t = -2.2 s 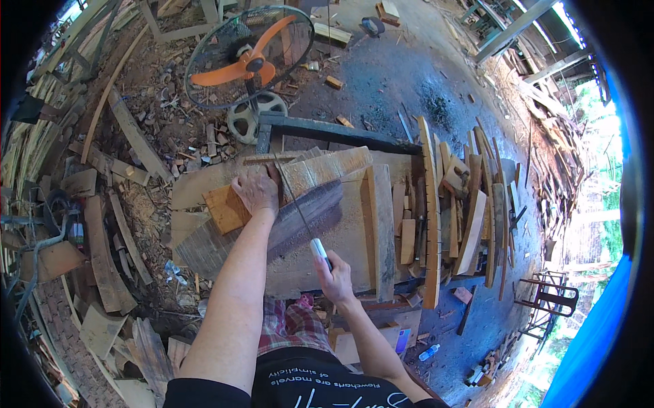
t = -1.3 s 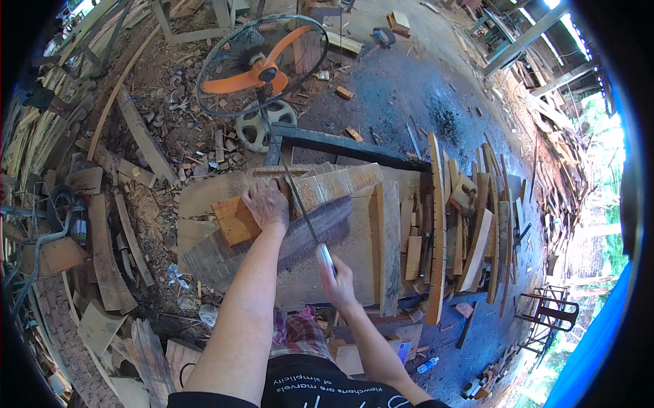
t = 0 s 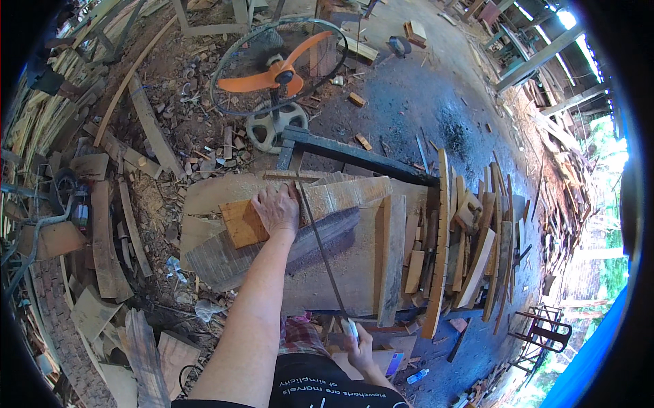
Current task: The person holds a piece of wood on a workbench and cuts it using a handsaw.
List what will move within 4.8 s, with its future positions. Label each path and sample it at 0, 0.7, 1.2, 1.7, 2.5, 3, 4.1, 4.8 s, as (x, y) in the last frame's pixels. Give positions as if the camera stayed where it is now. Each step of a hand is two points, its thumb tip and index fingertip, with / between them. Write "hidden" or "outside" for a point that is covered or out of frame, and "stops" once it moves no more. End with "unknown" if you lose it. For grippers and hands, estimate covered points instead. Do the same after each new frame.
handsaw with white and black handle: (327, 265) (311, 216) (309, 220) (313, 224) (316, 214) (316, 223) (315, 220) (327, 263)
right hand: (345, 324)/(341, 322) (326, 265)/(326, 270) (326, 272)/(327, 276) (330, 276)/(329, 281) (331, 262)/(331, 273) (330, 279)/(330, 283) (328, 269)/(330, 277) (350, 325)/(344, 323)

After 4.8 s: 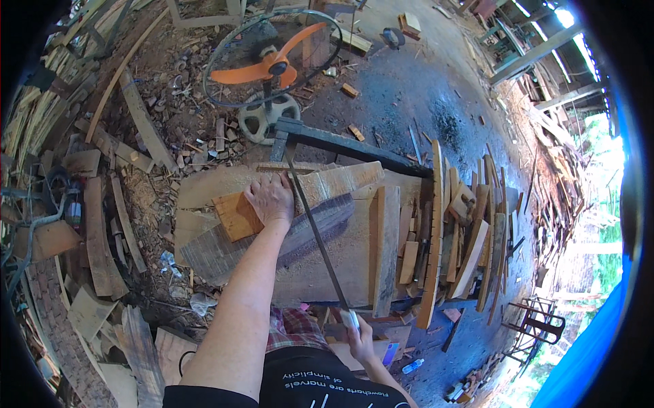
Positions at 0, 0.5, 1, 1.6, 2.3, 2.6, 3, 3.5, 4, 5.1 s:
handsaw with white and black handle: (323, 253) (319, 251) (321, 245) (315, 221) (304, 215) (312, 208) (316, 231) (314, 228) (316, 227) (308, 205)
right hand: (347, 315)/(341, 313) (342, 312)/(339, 311) (342, 301)/(339, 305) (337, 278)/(336, 286) (328, 268)/(327, 275) (330, 262)/(330, 269) (336, 285)/(336, 288) (336, 285)/(336, 287) (337, 283)/(337, 288) (321, 247)/(320, 261)

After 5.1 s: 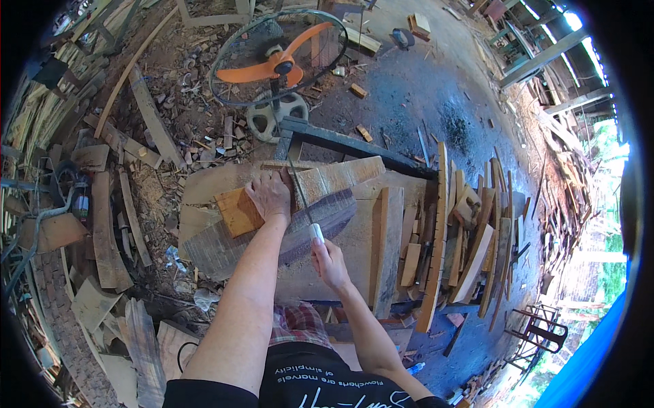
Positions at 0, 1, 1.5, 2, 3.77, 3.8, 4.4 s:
handsaw with white and black handle: (306, 204) (305, 199) (304, 205) (351, 280) (317, 223) (317, 225) (328, 244)
curved light-brown wooden piece: (298, 190) (298, 191) (297, 191) (288, 191) (254, 213) stops
right hand: (318, 246)/(316, 260) (324, 239)/(317, 255) (323, 249)/(319, 262) (342, 339)/(350, 328) (326, 261)/(333, 256) (328, 268)/(335, 263) (336, 293)/(345, 287)

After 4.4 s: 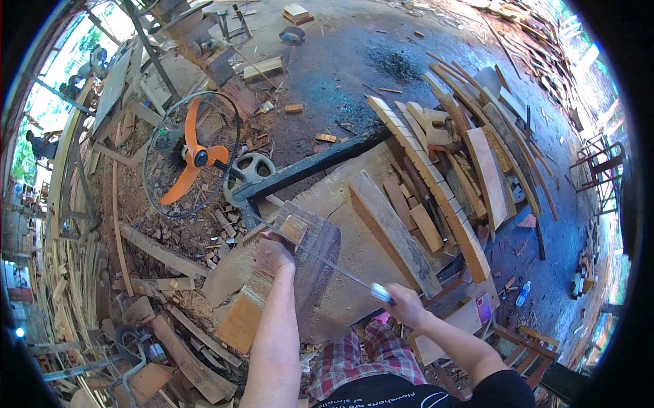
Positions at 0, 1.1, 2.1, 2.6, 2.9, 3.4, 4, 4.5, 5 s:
handsaw with white and black handle: (332, 266) (339, 275) (335, 279) (336, 280) (281, 246) (250, 249) (306, 258) (303, 248) (300, 243)
curved light-brown wooden piece: (263, 282) (260, 279) (250, 285) (250, 285) (249, 284) (229, 291) (258, 288) stops
right hand: (371, 301)/(373, 291) (385, 308)/(387, 297) (391, 314)/(395, 304) (393, 314)/(394, 302) (331, 283)/(337, 274) (319, 281)/(326, 273) (345, 285)/(350, 277) (347, 278)/(355, 271) (350, 274)/(358, 270)

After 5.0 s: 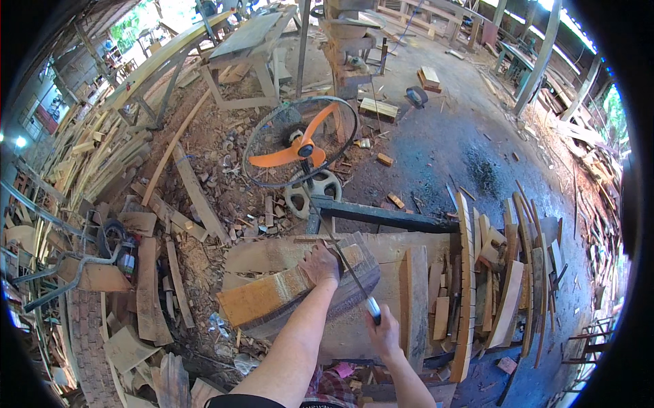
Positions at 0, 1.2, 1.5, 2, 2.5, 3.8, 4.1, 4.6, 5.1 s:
handsaw with white and black handle: (352, 272) (364, 302) (351, 267) (348, 262) (353, 271) (364, 304) (350, 268) stops
right hand: (371, 320)/(379, 321) (384, 361)/(389, 356) (368, 315)/(376, 313) (364, 306)/(373, 308) (368, 315)/(376, 314) (382, 362)/(391, 358) (365, 314)/(374, 305) stops

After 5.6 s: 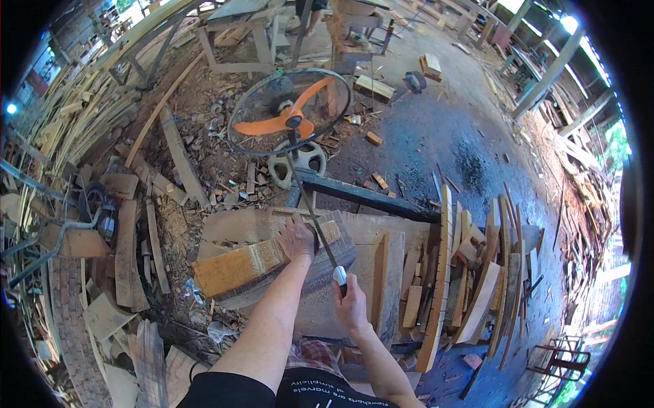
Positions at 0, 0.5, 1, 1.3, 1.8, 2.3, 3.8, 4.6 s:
handsaw with white and black handle: (326, 246) (329, 254) (332, 245) (340, 267) (341, 263) (339, 264) (344, 276) (324, 255)
right hand: (337, 290)/(345, 290) (340, 301)/(346, 298) (348, 301)/(354, 299) (359, 333)/(369, 321) (365, 328)/(370, 319) (364, 327)/(368, 322) (366, 343)/(373, 343) (336, 301)/(346, 302)

